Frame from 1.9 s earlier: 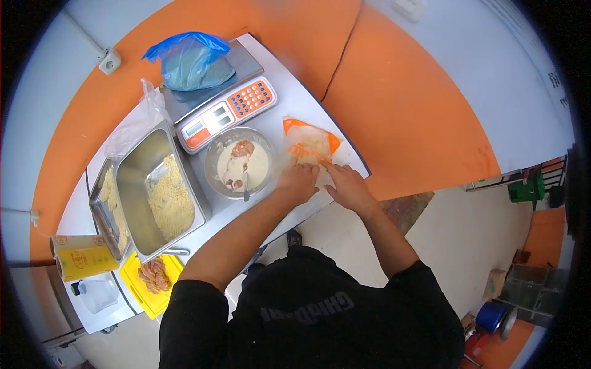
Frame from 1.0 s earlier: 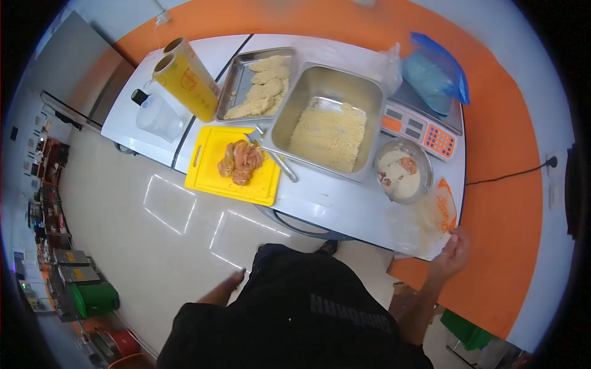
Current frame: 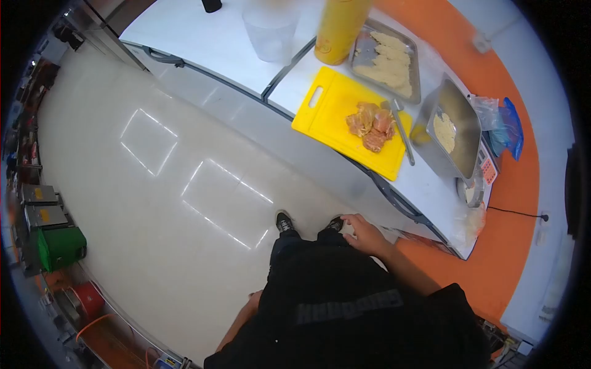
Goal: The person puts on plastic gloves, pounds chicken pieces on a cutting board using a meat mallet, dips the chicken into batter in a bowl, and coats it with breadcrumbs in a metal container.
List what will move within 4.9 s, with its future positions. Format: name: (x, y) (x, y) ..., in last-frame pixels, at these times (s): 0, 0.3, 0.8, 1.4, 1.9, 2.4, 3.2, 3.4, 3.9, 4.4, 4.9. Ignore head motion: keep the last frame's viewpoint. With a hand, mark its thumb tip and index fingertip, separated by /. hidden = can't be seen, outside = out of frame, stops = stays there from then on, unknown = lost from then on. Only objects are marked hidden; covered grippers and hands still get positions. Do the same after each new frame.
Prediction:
clear plastic glove: hidden hidden hidden hidden hidden hidden hidden hidden (352, 131) (364, 141) (411, 179)
crumpled bunch of plastic gloves: hidden hidden hidden hidden hidden hidden (371, 217) (399, 204) (307, 145) (256, 235) hidden
left hand: (269, 297)/(268, 299) (268, 298)/(267, 300) (276, 286)/(275, 289) (298, 286)/(295, 289) (322, 289)/(318, 291) (330, 294)/(327, 297) (365, 232)/(364, 214) (387, 206)/(385, 190) (306, 139)/(302, 133) (259, 235)/(261, 231) (296, 229)/(290, 228)
right hand: (346, 235)/(345, 219) (349, 234)/(349, 215) (371, 249)/(375, 237) (383, 239)/(383, 230) (402, 248)/(403, 241) (401, 242)/(402, 234) (417, 221)/(408, 208) (408, 206)/(405, 187) (374, 118)/(364, 123) (389, 128)/(384, 128) (430, 174)/(427, 173)

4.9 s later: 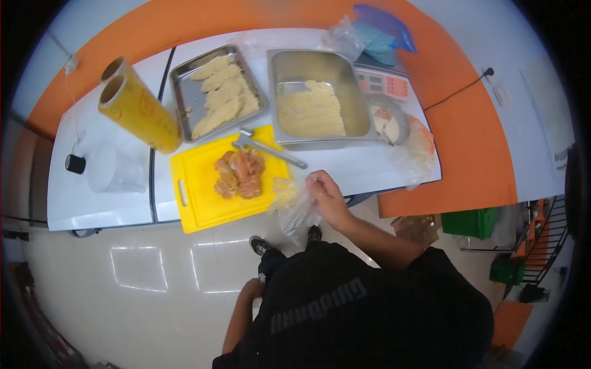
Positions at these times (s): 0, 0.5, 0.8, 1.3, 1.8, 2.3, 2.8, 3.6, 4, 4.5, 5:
clear plastic glove: (294, 205) (400, 194) (403, 193) (382, 203) (319, 206) (313, 233) (320, 231) (296, 233) (297, 228) (270, 220) (277, 213)
left hand: (265, 284)/(262, 285) (308, 260)/(307, 264) (277, 282)/(275, 285) (345, 221)/(332, 194) (291, 200)/(285, 190) (314, 239)/(306, 225) (307, 239)/(303, 227) (275, 239)/(266, 229) (306, 243)/(293, 232) (246, 237)/(239, 232) (262, 239)/(257, 237)
right hand: (309, 182)/(307, 183) (414, 186)/(412, 185) (417, 189)/(414, 188) (389, 201)/(384, 177) (364, 190)/(353, 179) (364, 167)/(363, 138) (332, 214)/(331, 204) (323, 213)/(326, 207) (300, 219)/(307, 213) (315, 215)/(312, 203) (319, 226)/(313, 221)

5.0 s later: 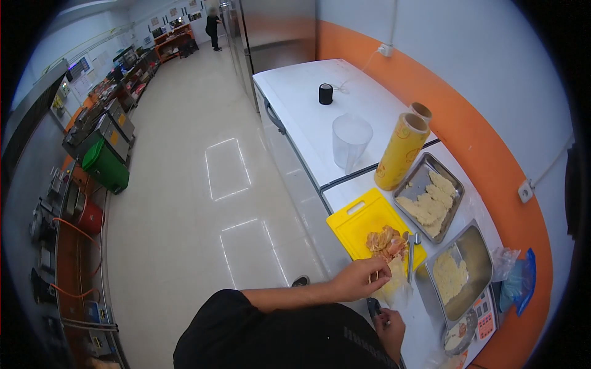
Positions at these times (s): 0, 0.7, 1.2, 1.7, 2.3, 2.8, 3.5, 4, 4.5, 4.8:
clear plastic glove: (392, 284) (405, 276) (414, 267) (429, 289) (442, 311) (434, 318) (439, 329) (421, 357) outside outside
left hand: (386, 280)/(385, 276) (399, 289)/(400, 286) (408, 309)/(418, 307) (429, 330)/(439, 331) (428, 328)/(434, 330) (419, 334)/(425, 338) (417, 343)/(420, 344) (396, 362)/(405, 354) outside outside
right hand: (379, 320)/(382, 314) (404, 305)/(405, 298) (417, 292)/(416, 284) (410, 316)/(416, 315) (434, 332)/(438, 317) (428, 333)/(431, 322) (420, 338)/(438, 335) (408, 368)/(412, 363) outside outside

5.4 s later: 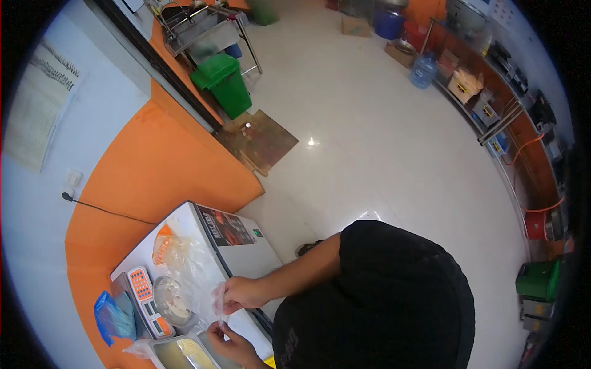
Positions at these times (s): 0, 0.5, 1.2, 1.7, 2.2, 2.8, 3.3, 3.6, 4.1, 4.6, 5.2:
clear plastic glove: (201, 293) (201, 308) (188, 328) (204, 342) (210, 340) (234, 338) (235, 341) (230, 341) (216, 341) (207, 347) (212, 341)
left hand: (222, 324)/(218, 324) (221, 328)/(215, 325) (218, 334)/(208, 335) (234, 345)/(223, 343) (237, 352)/(226, 351) (250, 333)/(240, 332) (232, 352)/(224, 350) (230, 346)/(222, 344) (237, 341)/(223, 336) (234, 345)/(224, 346) (238, 343)/(228, 344)
right hand: (219, 306)/(212, 304) (230, 323)/(227, 320) (202, 325)/(187, 314) (196, 328)/(198, 333) (229, 335)/(218, 337) (244, 328)/(236, 324) (241, 325)/(231, 326) (239, 334)/(234, 338) (240, 340)/(226, 344) (212, 332)/(211, 337) (207, 323)/(207, 334)

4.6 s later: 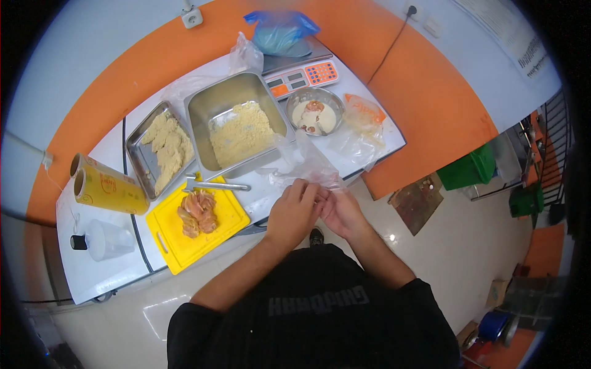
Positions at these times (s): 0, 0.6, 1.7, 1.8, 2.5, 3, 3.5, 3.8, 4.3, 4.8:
clear plastic glove: (307, 166) (314, 173) (296, 182) (287, 189) (312, 185) (335, 188) (333, 188) (355, 177) (357, 174) (350, 184)
left hand: (318, 205)/(318, 193) (314, 207)/(314, 194) (314, 219)/(313, 214) (312, 217)/(311, 210) (327, 227)/(335, 206) (306, 195)/(300, 177) (294, 182)/(294, 177) (306, 175)/(298, 161) (350, 210)/(348, 207) (358, 225)/(357, 220)
right hand: (330, 178)/(316, 172) (341, 174)/(319, 167) (317, 194)/(303, 189) (311, 210)/(300, 203) (316, 199)/(313, 174) (349, 185)/(328, 169) (352, 191)/(334, 177) (373, 185)/(348, 163) (382, 173)/(356, 155) (370, 173)/(337, 167)

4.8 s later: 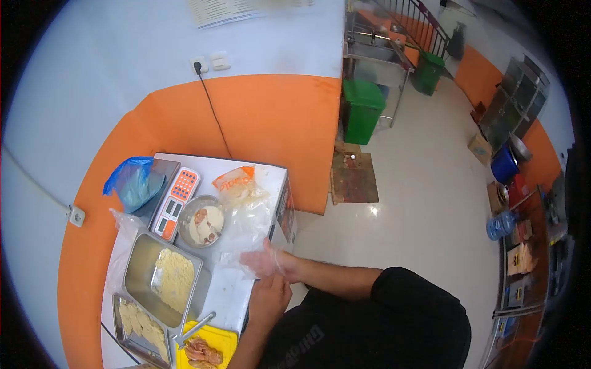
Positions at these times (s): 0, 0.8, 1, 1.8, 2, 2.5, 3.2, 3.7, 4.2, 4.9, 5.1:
clear plastic glove: (256, 262) (261, 259) (268, 246) (305, 249) (302, 257) (288, 243) (288, 231) (278, 245) (268, 277) (262, 259) (265, 257)
left hand: (286, 285)/(281, 284) (287, 290)/(284, 288) (292, 288)/(288, 287) (311, 275)/(310, 273) (310, 279)/(309, 276) (307, 279)/(299, 273) (313, 284)/(310, 278) (318, 287)/(316, 280) (318, 291)/(312, 286) (293, 283)/(284, 276) (287, 283)/(281, 274)
right hand: (265, 237)/(242, 255) (261, 240)/(247, 244) (262, 239)/(255, 229) (286, 262)/(281, 252) (282, 266)/(273, 249) (291, 224)/(268, 211) (297, 210)/(271, 198) (276, 211)/(255, 221) (264, 244)/(243, 274) (262, 259)/(255, 244) (262, 252)/(259, 239)

